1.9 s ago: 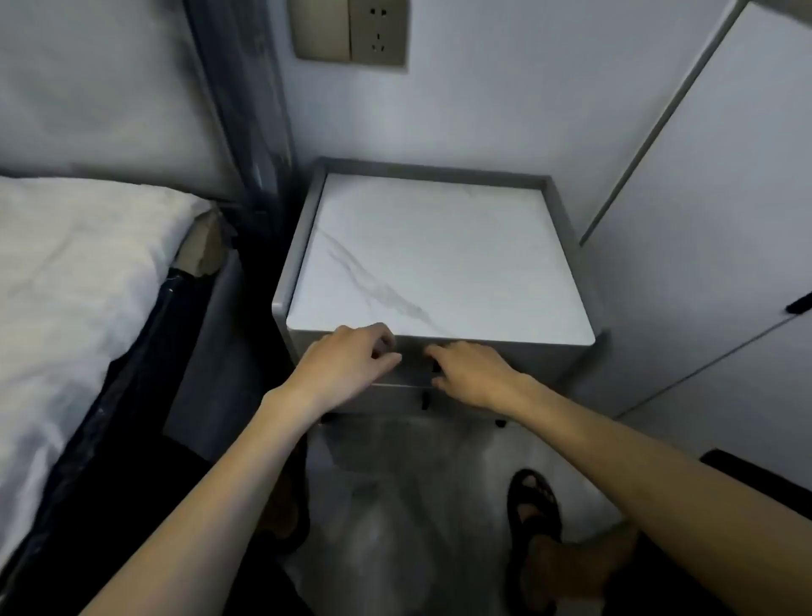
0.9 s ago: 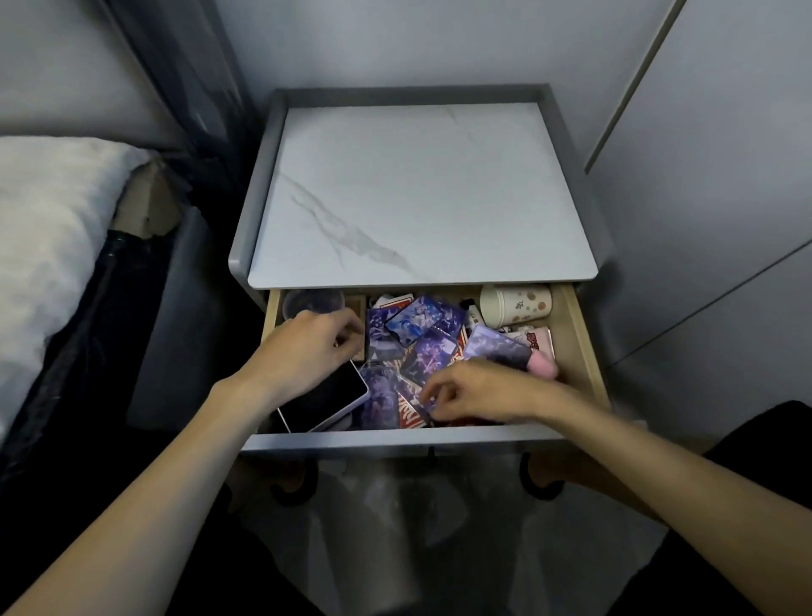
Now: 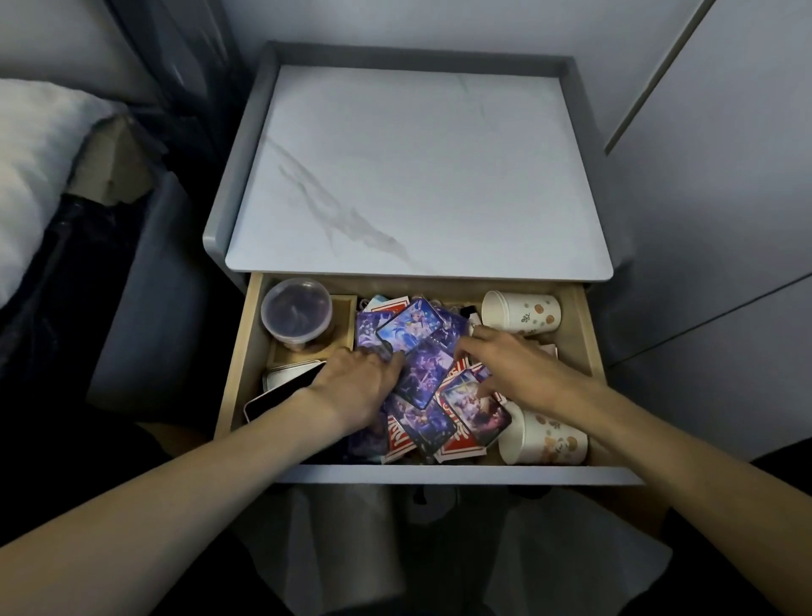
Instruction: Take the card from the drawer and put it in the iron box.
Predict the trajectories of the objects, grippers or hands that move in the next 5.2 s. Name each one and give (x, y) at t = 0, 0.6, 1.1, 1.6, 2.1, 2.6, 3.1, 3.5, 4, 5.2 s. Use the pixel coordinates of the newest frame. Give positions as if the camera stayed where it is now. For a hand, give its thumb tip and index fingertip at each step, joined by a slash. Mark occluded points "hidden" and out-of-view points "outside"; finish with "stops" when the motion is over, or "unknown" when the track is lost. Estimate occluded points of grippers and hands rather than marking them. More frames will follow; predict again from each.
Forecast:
bunch of purple character cards: (370, 429) (373, 399) (376, 385) (381, 374) (426, 419) (408, 397) (378, 374) (364, 324) (306, 211) (296, 214)
bunch of purple and pink character cards: (450, 387) (452, 382) (458, 375) (465, 370) (464, 370) (450, 346) (440, 343) (436, 341) (430, 343) (482, 304)
pair of light blue and purple cards: (400, 328) (400, 328) (400, 328) (400, 328) (400, 328) (400, 328) (400, 328) (400, 328) (400, 328) (381, 346)
left hand: (383, 412)/(401, 346) (393, 395)/(389, 368) (403, 375)/(384, 365) (410, 352)/(378, 346) (448, 402)/(429, 393) (417, 383)/(416, 355) (390, 356)/(382, 331) (357, 306)/(350, 281) (293, 214)/(260, 176) (398, 316)/(389, 307)
right hand: (477, 385)/(454, 352) (472, 402)/(459, 371) (471, 370)/(471, 358) (456, 389)/(455, 361) (474, 402)/(463, 341) (447, 355)/(442, 309) (437, 354)/(441, 306) (430, 357)/(425, 303) (420, 355)/(418, 307) (460, 266)/(460, 242)

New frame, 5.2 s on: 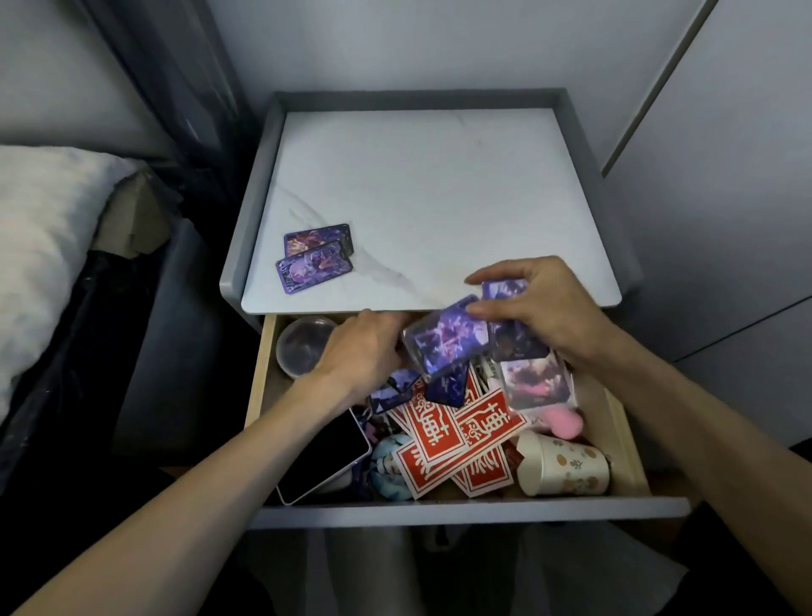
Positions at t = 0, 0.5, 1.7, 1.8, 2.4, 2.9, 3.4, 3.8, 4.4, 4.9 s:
bunch of purple and pink character cards: (495, 343) (411, 249) (407, 237) stops
pair of light blue and purple cards: (396, 385) (310, 256) (353, 254) stops
dark blue character card: (447, 386) (447, 386) (440, 321) (440, 280) (423, 259) stops
white tin box with dark interior: (325, 457) (325, 457) (320, 470) (321, 471) (327, 472) (281, 379) (291, 306) (348, 234) (342, 147) (341, 136)
silver tin lid: (308, 420) (308, 420) hidden hidden hidden (302, 458) (360, 418) (498, 224) (513, 149) (518, 131)
left hand: (410, 351)/(401, 342) (311, 229)/(295, 243) (341, 455)/(392, 398) (338, 458)/(391, 389) (348, 444)/(372, 423) (286, 346)/(300, 330) (285, 263)/(292, 254) (331, 226)/(342, 226) (333, 126)/(339, 120) (367, 155)/(365, 116)
right hand: (470, 302)/(469, 278) (405, 215)/(413, 205) (430, 319)/(426, 287) (432, 269)/(437, 240) (405, 410)/(391, 397) (324, 454)/(332, 424) (386, 384)/(384, 402) (505, 198)/(496, 213) (512, 126)/(509, 129) (504, 155)/(495, 140)

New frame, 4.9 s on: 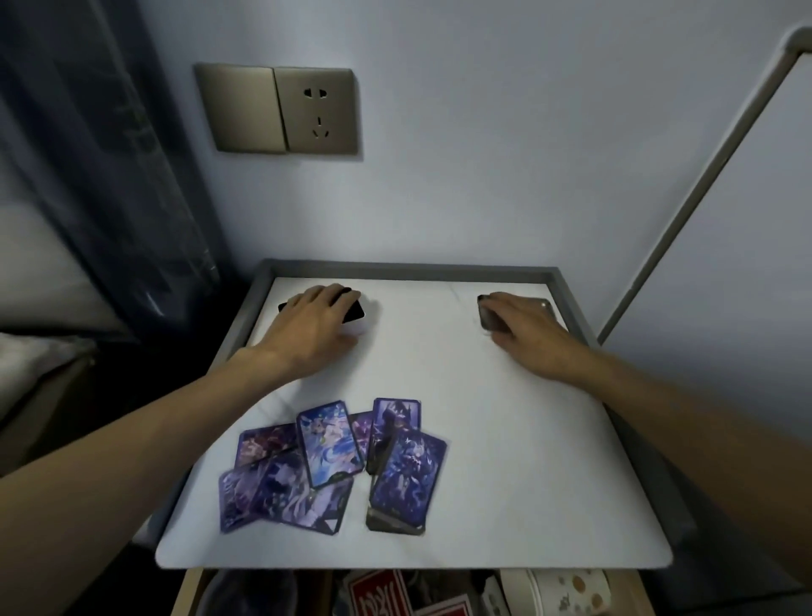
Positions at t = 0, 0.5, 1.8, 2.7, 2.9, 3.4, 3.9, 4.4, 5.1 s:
silver tin lid: (515, 314) (528, 328) stops
patterned paper cup: (558, 593) (558, 593) outside (407, 427) (390, 362) (339, 265) (312, 251) (304, 275) (306, 278)
patterned paper cup: outside outside outside (518, 379) (526, 278) (494, 285) (499, 279) (510, 282) (510, 282)
bunch of red paper banners: (393, 597) (393, 597) (393, 597) (393, 597) (393, 597) (393, 597) (393, 597) (393, 597) outside
left hand: (352, 329)/(353, 289) (416, 458)/(430, 420) outside (376, 424)/(397, 404) (362, 350)/(378, 332) (315, 262)/(324, 240) (287, 268)/(303, 238) (285, 307)/(283, 279) outside
right hand: (500, 333)/(490, 316) (553, 607)/(524, 587) outside (500, 390)/(521, 338) (521, 306)/(525, 253) (490, 314)/(490, 269) (488, 317)/(485, 257) (413, 368)/(400, 355) outside

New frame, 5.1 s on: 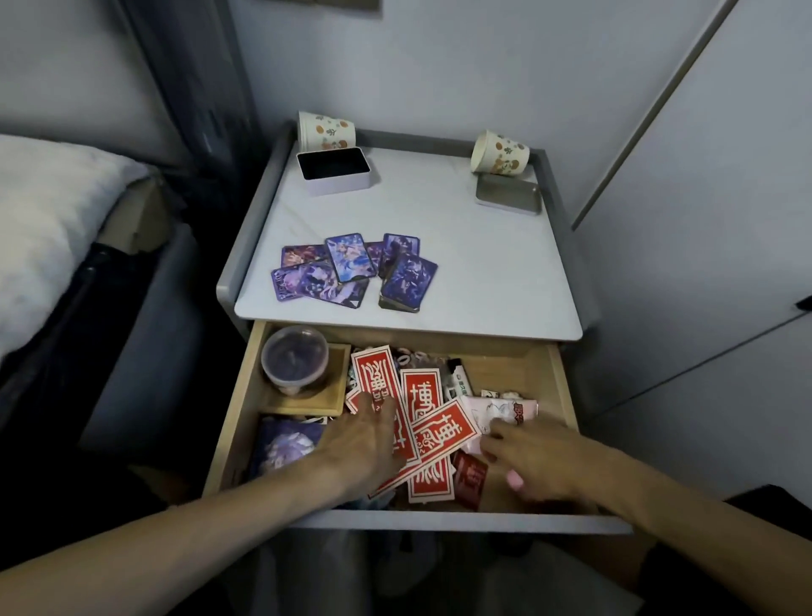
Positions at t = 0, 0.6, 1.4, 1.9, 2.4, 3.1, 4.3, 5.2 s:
bunch of red paper banners: (412, 425) (430, 424) (426, 434) (427, 405) (463, 261) (497, 258) stops
pink cartoon packet: (497, 419) (493, 430) (501, 413) (493, 388) (570, 264) (502, 279) (408, 188) (408, 188)
pink heart-shaped sponge: (515, 479) hidden hidden (539, 385) (619, 298) (536, 292) (374, 142) (382, 155)
badge in dark blue packaging: (288, 447) (288, 447) (288, 447) (288, 447) (288, 447) (288, 447) hidden (298, 467)
left hand: (411, 451)/(397, 398) (429, 450)/(423, 374) (430, 451)/(401, 380) (434, 407)/(437, 399) (478, 247)/(481, 244) (412, 256)/(418, 247) (329, 247)/(319, 229) (305, 454)/(319, 428)
right hand: (506, 478)/(476, 445) (489, 437)/(487, 391) (499, 409)/(502, 377) (495, 391)/(500, 371) (577, 264)/(571, 260) (511, 274)/(508, 269) (380, 146)/(386, 126) (373, 488)/(344, 441)

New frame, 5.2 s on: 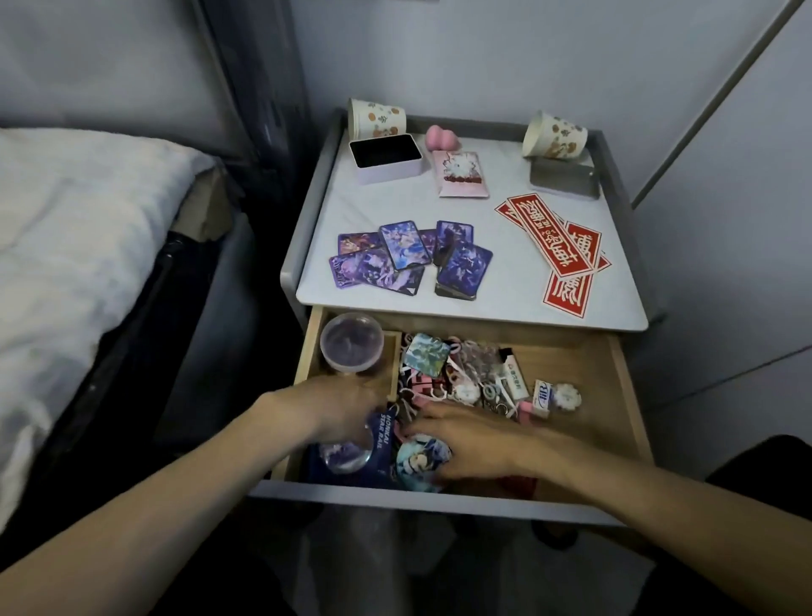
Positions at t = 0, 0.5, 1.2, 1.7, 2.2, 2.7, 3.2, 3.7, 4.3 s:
badge in dark blue packaging: (353, 450) (358, 456) (403, 412) (426, 423) (408, 412) (386, 416) (385, 408) (394, 399) (408, 385)
round light blue badge: (422, 461) (449, 443) (436, 400) (413, 395) (398, 395) (379, 393) (379, 383) (383, 374) (391, 361)
small dark red sachet: (518, 485) (518, 485) (518, 485) (518, 485) (524, 473) (431, 368) (431, 374) (450, 377) (477, 384)
green square picture card: (426, 354) (426, 354) (426, 354) (426, 354) (426, 354) (426, 345) (426, 348) (441, 353) (459, 364)
left hand: (366, 437)/(377, 413) (348, 439)/(382, 403) (384, 366)/(411, 379) (421, 397)/(412, 389) (405, 400)/(400, 386) (388, 393)/(384, 384) (389, 382)/(384, 374) (393, 376)/(390, 366) (400, 365)/(395, 353)
right hand: (429, 473)/(399, 426) (444, 426)/(433, 416) (428, 373)/(421, 363) (457, 379)/(457, 375) (516, 452)/(515, 452) (431, 359)/(428, 339) (433, 363)/(435, 356) (449, 360)/(452, 351) (468, 363)/(472, 359)

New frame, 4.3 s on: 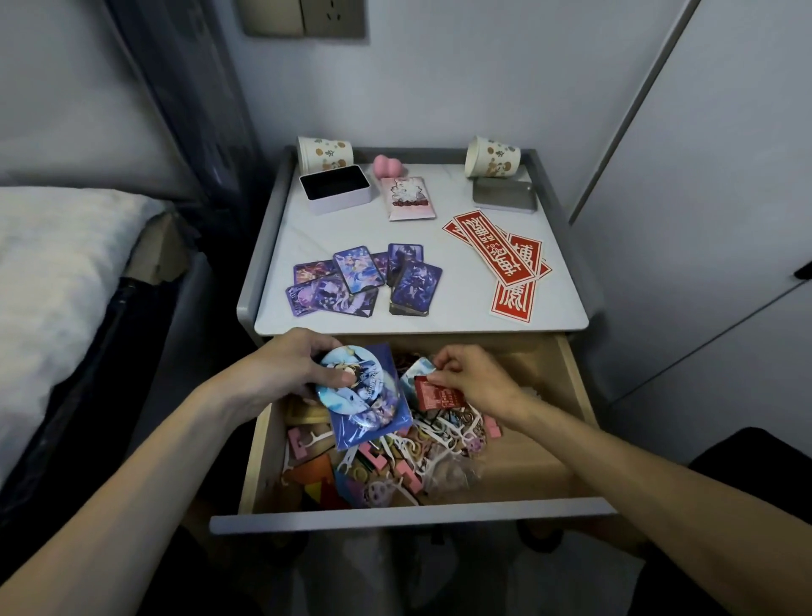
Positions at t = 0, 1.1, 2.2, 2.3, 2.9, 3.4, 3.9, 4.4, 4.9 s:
badge in dark blue packaging: (369, 401) (340, 224) (336, 221) (338, 223) (329, 221) stops
round light blue badge: (350, 380) (313, 210) (442, 199) stops
small dark red sachet: (439, 394) (446, 238) (468, 266) stops
green square picture card: (420, 376) (433, 233) (437, 235) (437, 235) (437, 235) (437, 235) (437, 235) (437, 235) hidden
round clear plastic tub: (315, 359) (315, 359) (315, 359) (315, 359) (315, 359) (310, 360) (323, 365) (369, 366) (438, 225)
square wooden tray: (328, 395) (328, 395) (328, 395) (328, 395) (328, 395) (328, 395) (344, 395) (401, 392) (530, 227)
left hand: (357, 383)/(354, 372) (318, 199)/(312, 204) (343, 237)/(353, 212) (338, 233)/(349, 210) (287, 330)/(270, 330) (279, 362)/(270, 346) (336, 389)/(308, 339) (382, 391)/(368, 315) (456, 232)/(425, 182)
right hand: (428, 374)/(431, 370) (452, 219)/(456, 209) (446, 200)/(452, 202) (440, 204)/(455, 199) (361, 419)/(363, 359) (295, 386)/(309, 351) (355, 371)/(351, 362) (420, 365)/(405, 360) (556, 213)/(546, 213)

